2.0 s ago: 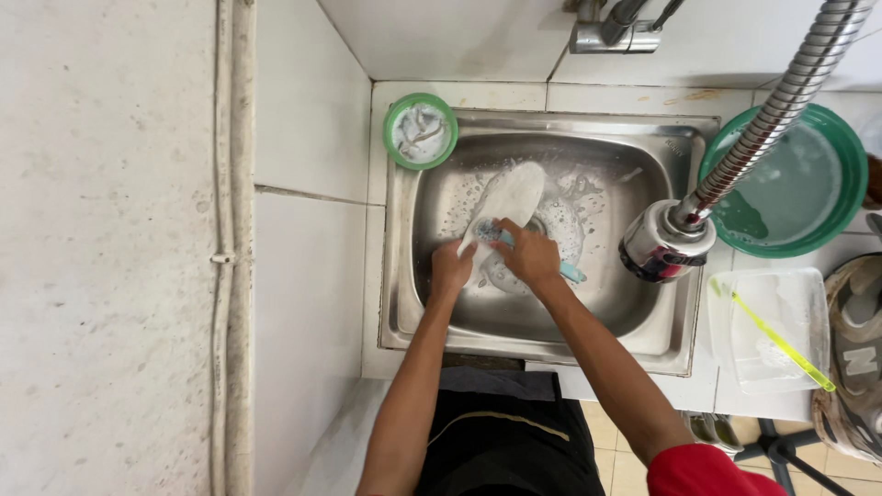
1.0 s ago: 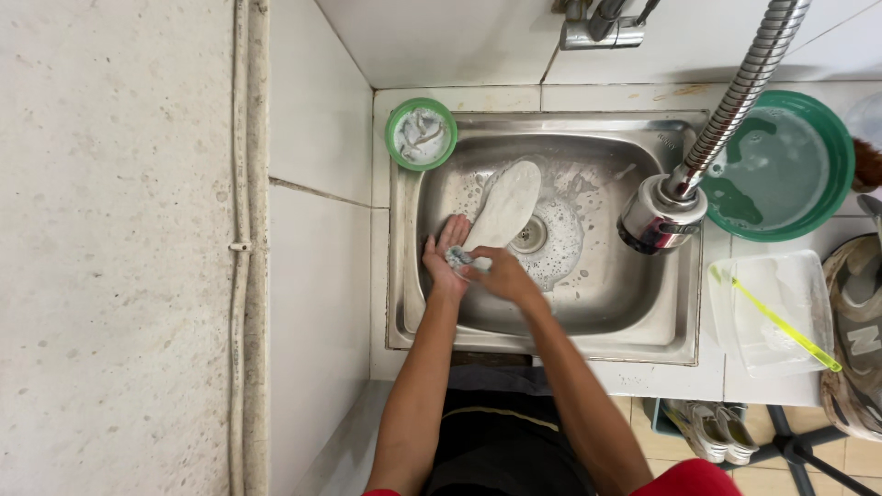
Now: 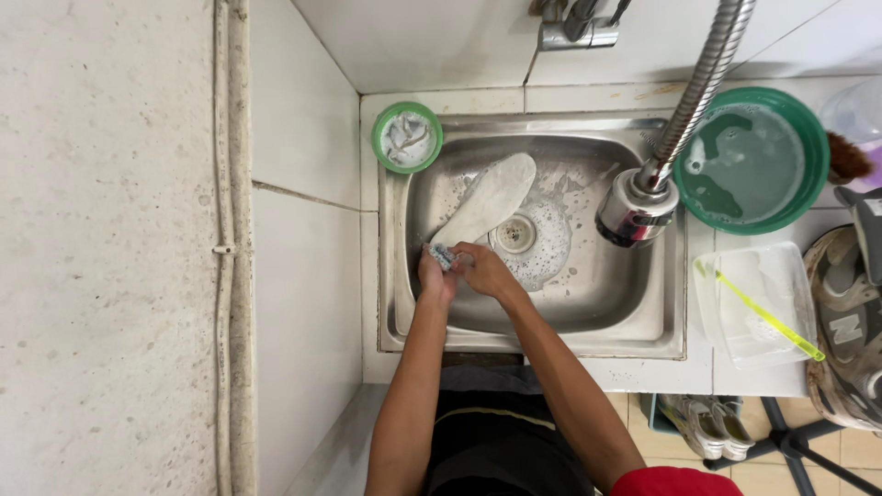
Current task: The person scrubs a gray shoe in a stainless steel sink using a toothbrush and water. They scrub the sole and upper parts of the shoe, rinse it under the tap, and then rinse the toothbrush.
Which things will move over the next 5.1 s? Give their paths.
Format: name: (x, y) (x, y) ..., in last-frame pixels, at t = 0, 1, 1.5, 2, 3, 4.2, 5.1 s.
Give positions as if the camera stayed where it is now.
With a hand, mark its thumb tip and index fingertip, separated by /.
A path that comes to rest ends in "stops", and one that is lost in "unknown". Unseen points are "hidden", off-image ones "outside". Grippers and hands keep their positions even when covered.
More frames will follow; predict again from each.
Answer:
gray and white shoe insole: (487, 204) (467, 249) (490, 256) (511, 259) (487, 256) (530, 271) (526, 252)
teal scrub brush: (475, 276) (512, 241) (575, 263) (644, 342) (644, 342) (644, 342) (606, 300)
left hand: (424, 238)/(444, 234) (467, 257)/(446, 248) (502, 273)/(478, 250) (503, 254)/(483, 253) (484, 262)/(491, 269) (525, 240)/(491, 224) (550, 272)/(530, 265)
right hand: (447, 268)/(438, 258) (481, 241)/(467, 228) (550, 271)/(546, 250) (566, 187)/(570, 192) (570, 233)/(524, 249) (542, 313)/(529, 297) (530, 265)/(524, 274)

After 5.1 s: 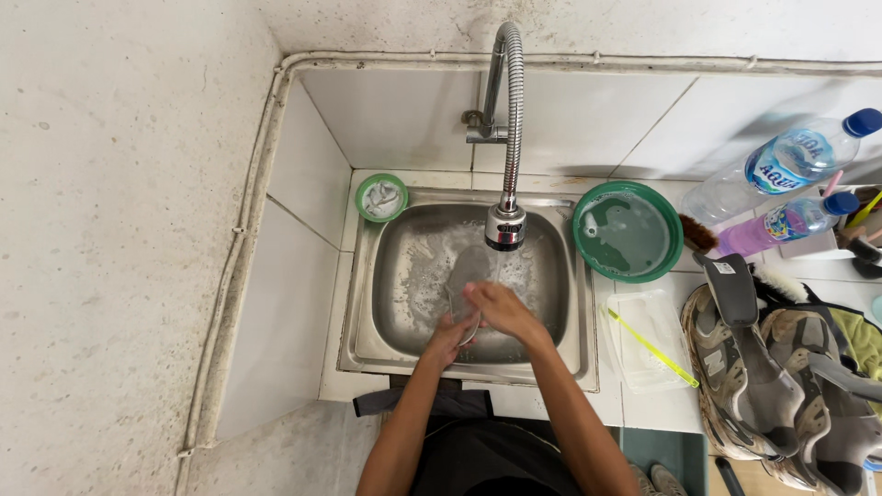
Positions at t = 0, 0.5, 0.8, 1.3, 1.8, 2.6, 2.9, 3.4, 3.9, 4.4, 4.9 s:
gray and white shoe insole: (466, 287) (433, 287) stops
teal scrub brush: (509, 308) (505, 303) (505, 306) (515, 346) (516, 344) (503, 351) (508, 346) (513, 337) (517, 329) (526, 331) (612, 254)
left hand: (490, 312)/(479, 311) (465, 317)/(421, 304) (499, 249)/(513, 258) (484, 287)/(494, 295) (479, 270)/(493, 280) (461, 279)/(489, 282) (469, 276)/(480, 304) (485, 281)/(504, 285) (485, 277)/(484, 293) (491, 293)/(515, 301) (507, 311)/(521, 321)
right hand: (467, 294)/(466, 308) (512, 323)/(509, 315) (517, 326)/(501, 325) (491, 241)/(520, 200) (475, 276)/(495, 256) (463, 298)/(480, 281) (460, 295)/(477, 282) (466, 296)/(482, 288) (490, 331)/(506, 325) (537, 358)/(521, 333) (602, 296)/(609, 265)

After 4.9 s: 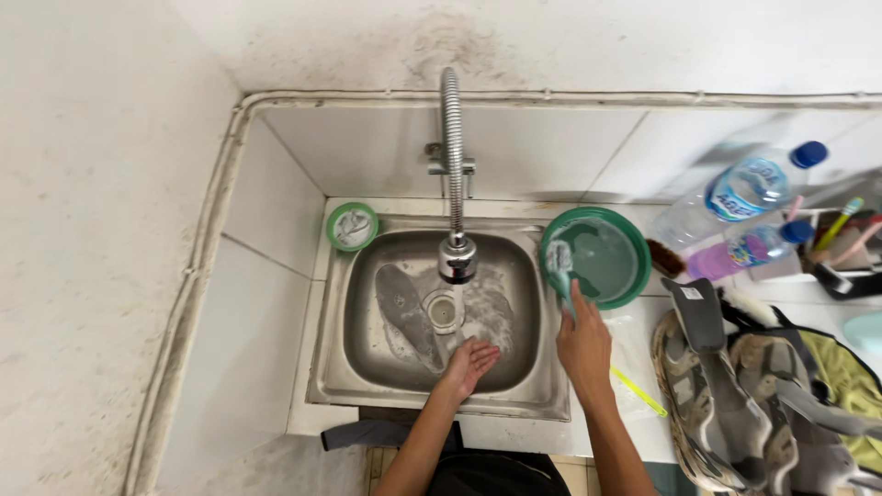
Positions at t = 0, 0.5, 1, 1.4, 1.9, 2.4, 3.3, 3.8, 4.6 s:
gray and white shoe insole: (407, 313) (407, 313) (407, 308) (421, 307) (438, 326) (439, 318) (443, 317) (426, 320) (431, 313)
teal scrub brush: (566, 287) (570, 274) (524, 297) (486, 302) (456, 327) (479, 322) (465, 308) (442, 304) (488, 321)
left hand: (479, 337)/(495, 345) (463, 331)/(484, 336) (433, 326)/(400, 329) (434, 329)/(411, 318) (437, 330)/(432, 341) (459, 331)/(436, 328) (477, 342)/(455, 321) (445, 337)/(437, 328) (441, 338)/(431, 324)
right hand: (568, 323)/(576, 292) (568, 297)/(575, 275) (533, 316)/(516, 315) (490, 316)/(483, 297) (463, 348)/(444, 326) (485, 336)/(485, 331) (462, 312)/(486, 300) (453, 316)/(462, 316) (496, 338)/(492, 322)

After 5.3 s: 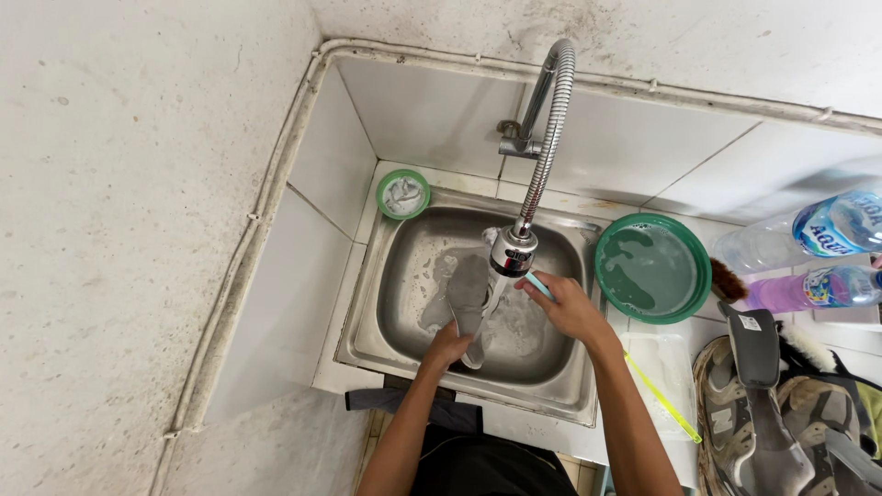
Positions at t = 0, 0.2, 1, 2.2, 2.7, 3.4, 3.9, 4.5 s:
gray and white shoe insole: (469, 306) (470, 306) (457, 298) (457, 308) (464, 300) (458, 324) stops
teal scrub brush: (532, 280) (532, 292) (472, 319) (484, 303) (487, 322) (470, 335) (478, 344) (479, 346)
left hand: (479, 342)/(470, 328) (482, 342)/(470, 329) (456, 338)/(448, 340) (462, 336)/(452, 338) (475, 325)/(436, 307) (458, 341)/(451, 343) (458, 336)/(453, 335) (461, 339)/(458, 344)
right hand: (523, 296)/(531, 306) (531, 306)/(536, 323) (479, 333)/(460, 315) (496, 325)/(485, 309) (494, 341)/(489, 339) (477, 351)/(465, 332) (486, 364)/(472, 345) (488, 370)/(475, 355)

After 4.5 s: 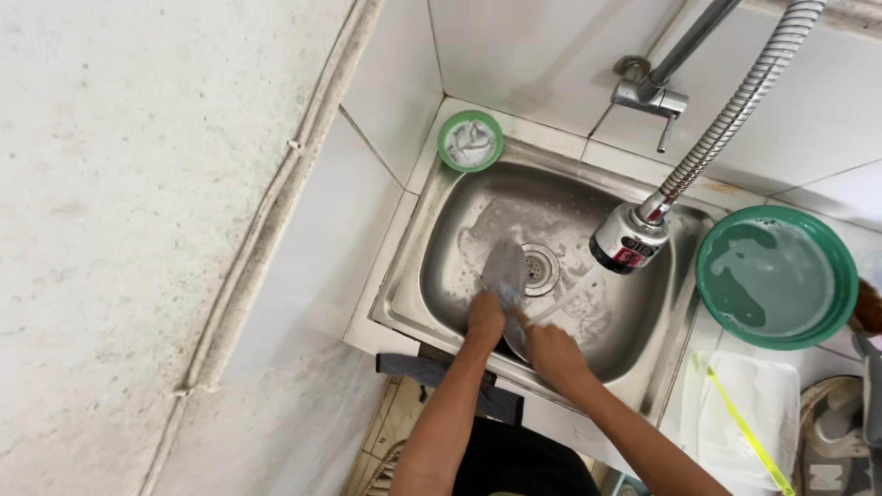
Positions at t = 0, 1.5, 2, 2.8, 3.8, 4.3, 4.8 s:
teal scrub brush: (525, 322) (518, 295) (518, 290) (524, 273) (520, 269) (537, 313) (522, 279)
left hand: (504, 309)/(499, 313) (489, 323)/(485, 254) (502, 319)/(488, 254) (512, 319)/(492, 260) (511, 318)/(493, 256) (512, 318)/(496, 258) (511, 312)/(490, 251)
right hand: (531, 350)/(519, 330) (513, 318)/(510, 286) (524, 306)/(510, 278) (528, 286)/(522, 268) (520, 281)/(512, 256) (542, 334)/(533, 312) (524, 295)/(516, 274)

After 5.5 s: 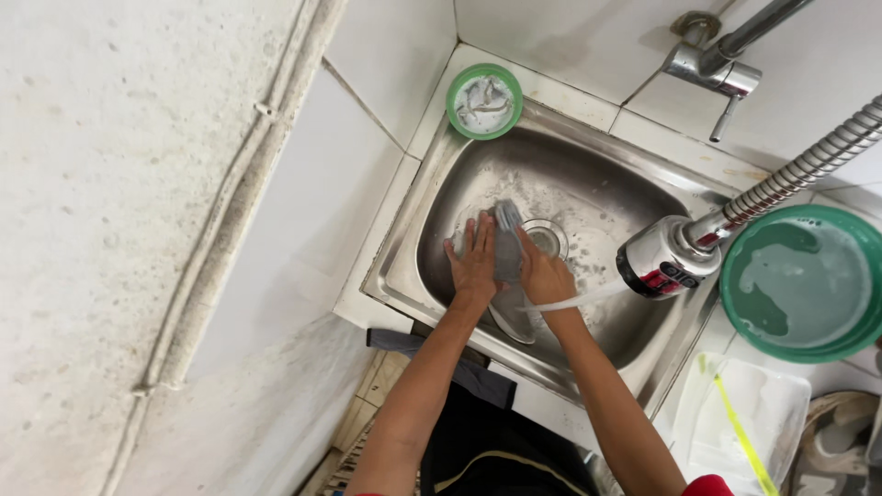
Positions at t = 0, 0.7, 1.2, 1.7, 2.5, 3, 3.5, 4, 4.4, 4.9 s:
teal scrub brush: (525, 245) (529, 266) (519, 291) (525, 224) (524, 269) (538, 252) (527, 256) (521, 258) (535, 252) (515, 266)
left hand: (507, 294)/(494, 225) (507, 296)/(494, 225) (504, 292)/(490, 220) (506, 293)/(494, 214) (502, 269)/(489, 260) stops
right hand: (525, 260)/(517, 236) (530, 285)/(526, 270) (521, 313)/(515, 280) (522, 230)/(519, 216) (521, 279)/(518, 258) (535, 269)/(527, 249) (520, 275)/(519, 255) (511, 279)/(511, 248) (534, 270)/(535, 257) (515, 285)/(511, 261)

